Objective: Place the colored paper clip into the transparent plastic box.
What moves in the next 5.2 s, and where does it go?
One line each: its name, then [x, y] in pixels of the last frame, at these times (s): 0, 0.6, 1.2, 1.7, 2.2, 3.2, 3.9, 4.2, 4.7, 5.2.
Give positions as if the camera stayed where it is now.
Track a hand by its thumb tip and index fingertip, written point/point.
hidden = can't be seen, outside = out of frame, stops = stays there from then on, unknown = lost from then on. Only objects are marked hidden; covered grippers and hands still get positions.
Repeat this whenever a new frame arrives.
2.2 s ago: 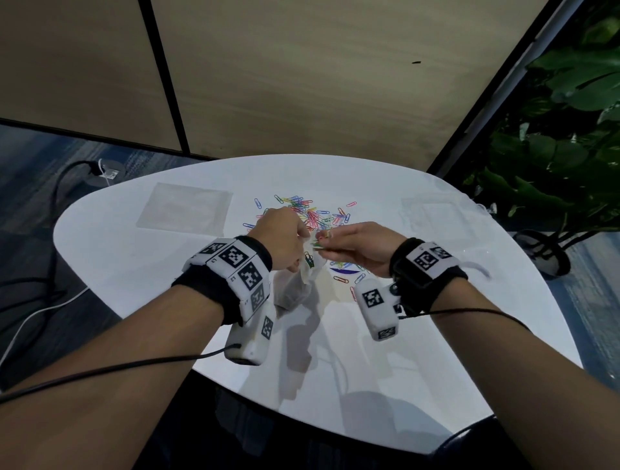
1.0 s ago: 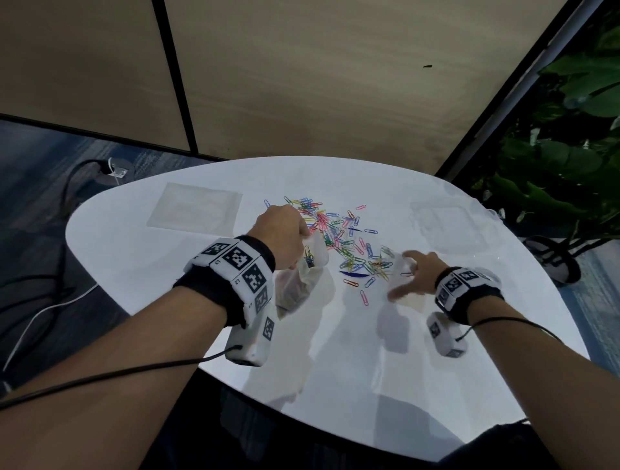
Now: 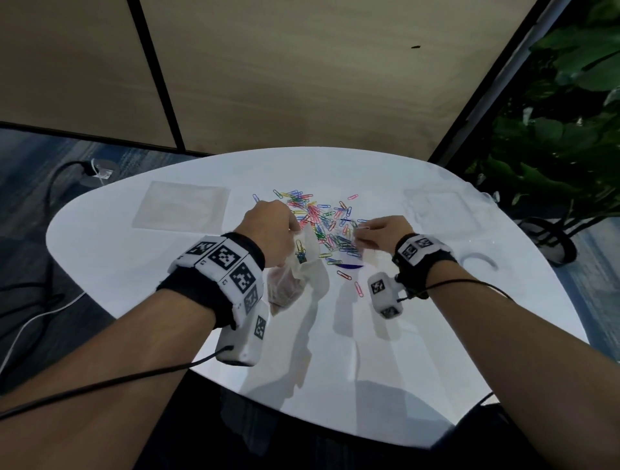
small clear plastic bag: [295, 268] [289, 275] [288, 279] [275, 267] [280, 266] [282, 274] [264, 259] [266, 257] [262, 260] [260, 266]
pile of colored paper clips: [325, 229] [310, 219] [310, 219] [310, 219] [310, 221] [301, 206] [313, 221] [297, 220] [301, 223] [254, 217]
left hand: [284, 232]/[298, 231] [285, 234]/[298, 231] [283, 238]/[298, 234] [251, 229]/[269, 226] [258, 230]/[274, 230] [269, 232]/[282, 238] [248, 223]/[263, 221] [252, 223]/[267, 220] [244, 221]/[262, 219] [252, 229]/[263, 224]
right hand: [354, 234]/[356, 232] [304, 248]/[302, 240] [307, 250]/[292, 248] [353, 310]/[372, 262] [323, 235]/[334, 223] [296, 229]/[290, 232] [344, 203]/[354, 200] [296, 196]/[293, 185] [314, 206]/[313, 204] [273, 231]/[273, 225]

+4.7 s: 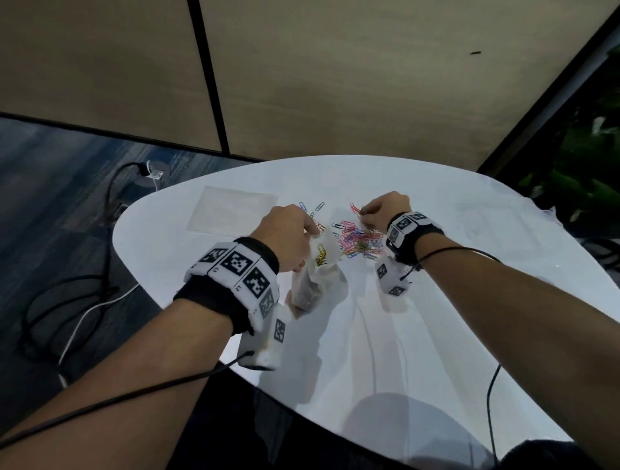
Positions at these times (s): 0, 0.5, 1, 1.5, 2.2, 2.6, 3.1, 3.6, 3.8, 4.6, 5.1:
small clear plastic bag: [315, 273] [313, 279] [313, 275] [304, 272] [312, 273] [313, 282] [317, 286] [306, 275] [309, 276] [335, 275] [321, 289]
pile of colored paper clips: [356, 238] [354, 248] [354, 248] [338, 242] [367, 250] [356, 242] [356, 242] [347, 246] [343, 246] [399, 275] [399, 275]
left hand: [300, 233]/[316, 232] [307, 241]/[317, 236] [303, 245]/[315, 236] [288, 245]/[301, 233] [300, 250]/[312, 236] [315, 246]/[328, 240] [321, 241]/[335, 246] [287, 237]/[301, 234] [294, 242]/[308, 236] [331, 250]/[333, 249] [324, 245]/[335, 245]
right hand: [361, 218]/[361, 215] [328, 244]/[328, 238] [337, 238]/[328, 232] [351, 220]/[351, 206] [372, 232]/[374, 230] [340, 267]/[334, 261] [335, 261]/[325, 255] [366, 255]/[364, 231] [361, 254]/[350, 247] [371, 244]/[369, 239] [338, 265]/[345, 258]

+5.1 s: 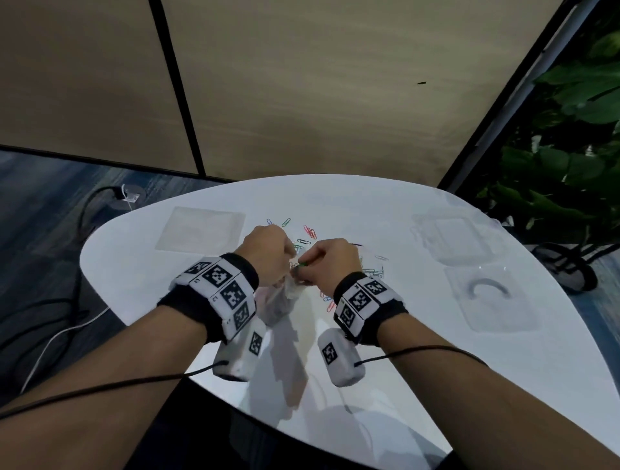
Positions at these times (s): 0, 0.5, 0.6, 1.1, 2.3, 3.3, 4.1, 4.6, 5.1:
small clear plastic bag: [280, 298] [278, 287] [275, 287] [274, 286] [268, 287] [267, 287] stops
pile of colored paper clips: [349, 275] [349, 275] [349, 275] [304, 265] [324, 271] [319, 275] [310, 276] [310, 269] [301, 255]
left hand: [281, 255]/[293, 256] [273, 249]/[285, 252] [268, 247]/[280, 249] [268, 248]/[280, 252] [255, 252]/[269, 250] [253, 252]/[267, 253] [251, 253]/[266, 252] [240, 252]/[253, 252] [241, 253]/[255, 253]
right hand: [295, 274]/[301, 266] [332, 249]/[317, 248] [362, 253]/[359, 247] [321, 276]/[314, 260] [351, 259]/[354, 255] [318, 274]/[319, 272] [314, 251]/[308, 243] [304, 291]/[320, 258] [311, 264]/[311, 268]

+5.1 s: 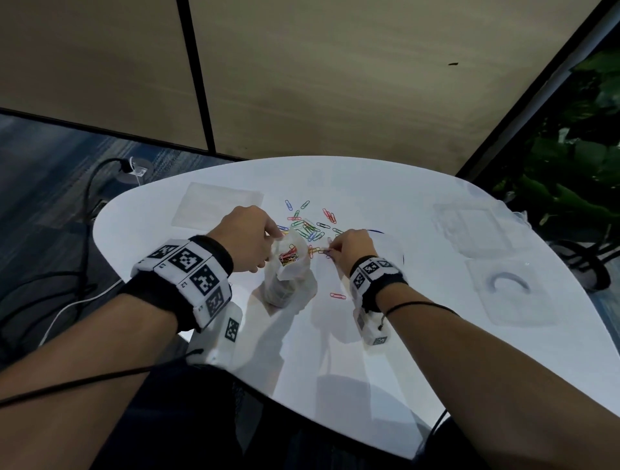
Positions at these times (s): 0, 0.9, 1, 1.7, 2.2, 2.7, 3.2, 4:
small clear plastic bag: [287, 268] [274, 276] [270, 274] [224, 258] [234, 258] [238, 261] [242, 255] [258, 257]
pile of colored paper clips: [321, 239] [295, 211] [295, 211] [302, 254] [308, 253] [290, 256] [313, 246] [326, 259]
left hand: [267, 234]/[279, 235] [258, 236]/[274, 234] [252, 236]/[268, 232] [214, 232]/[231, 230] [227, 229]/[242, 232] [230, 225]/[247, 227] [235, 222]/[249, 224] [251, 238]/[265, 231]
right hand: [330, 249]/[330, 253] [286, 254]/[274, 257] [288, 236]/[274, 240] [278, 221]/[280, 212] [309, 231]/[306, 228] [252, 227]/[252, 220] [297, 269]/[289, 246] [314, 226]/[312, 219]

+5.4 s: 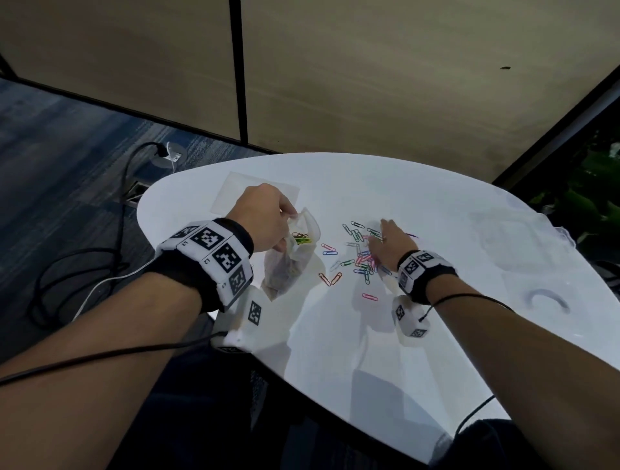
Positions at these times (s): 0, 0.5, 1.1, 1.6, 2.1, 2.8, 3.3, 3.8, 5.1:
small clear plastic bag: [292, 253] [290, 254] [291, 255] [290, 262] [295, 254] [295, 254] [295, 255] [308, 261] [311, 259]
pile of colored paper clips: [360, 256] [361, 259] [365, 269] [365, 269] [365, 269] [364, 271] [364, 271] [373, 279] [361, 283]
left hand: [281, 214]/[295, 218] [280, 211]/[291, 218] [285, 217]/[298, 221] [291, 218]/[303, 224] [288, 216]/[298, 221] [287, 219]/[300, 220] [287, 222]/[306, 224] [311, 226]/[325, 232] [302, 224]/[320, 223]
right hand: [369, 237]/[383, 225] [324, 278]/[314, 257] [352, 239]/[353, 234] [311, 240]/[305, 232] [347, 209]/[330, 209] [358, 272]/[359, 252] [370, 271]/[362, 274] [339, 234]/[337, 231] [370, 292]/[371, 304]

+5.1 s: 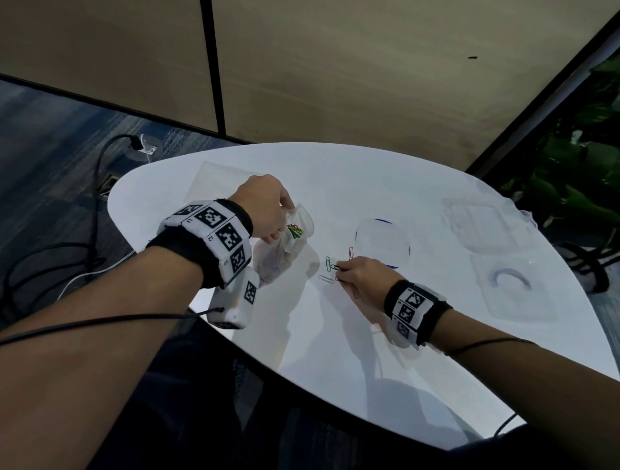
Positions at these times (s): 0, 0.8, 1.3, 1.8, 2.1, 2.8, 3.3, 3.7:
small clear plastic bag: [283, 244] [286, 251] [293, 239] [295, 242] [294, 244] [297, 248] [293, 253] [290, 248]
pile of colored paper clips: [336, 267] [341, 268] [341, 268] [350, 280] [354, 286] [361, 280] stops
left hand: [273, 210]/[292, 209] [289, 215]/[299, 215] [287, 214]/[296, 215] [285, 222]/[294, 221] [287, 224]/[298, 223] [288, 228]/[302, 224] [294, 222]/[304, 225] [286, 216]/[297, 222]
right hand: [344, 276]/[346, 288] [306, 229]/[304, 227] [315, 213]/[310, 211] [320, 288]/[319, 257] [363, 303]/[349, 280] [365, 269]/[369, 276] [315, 223]/[313, 226] [361, 253]/[356, 246]

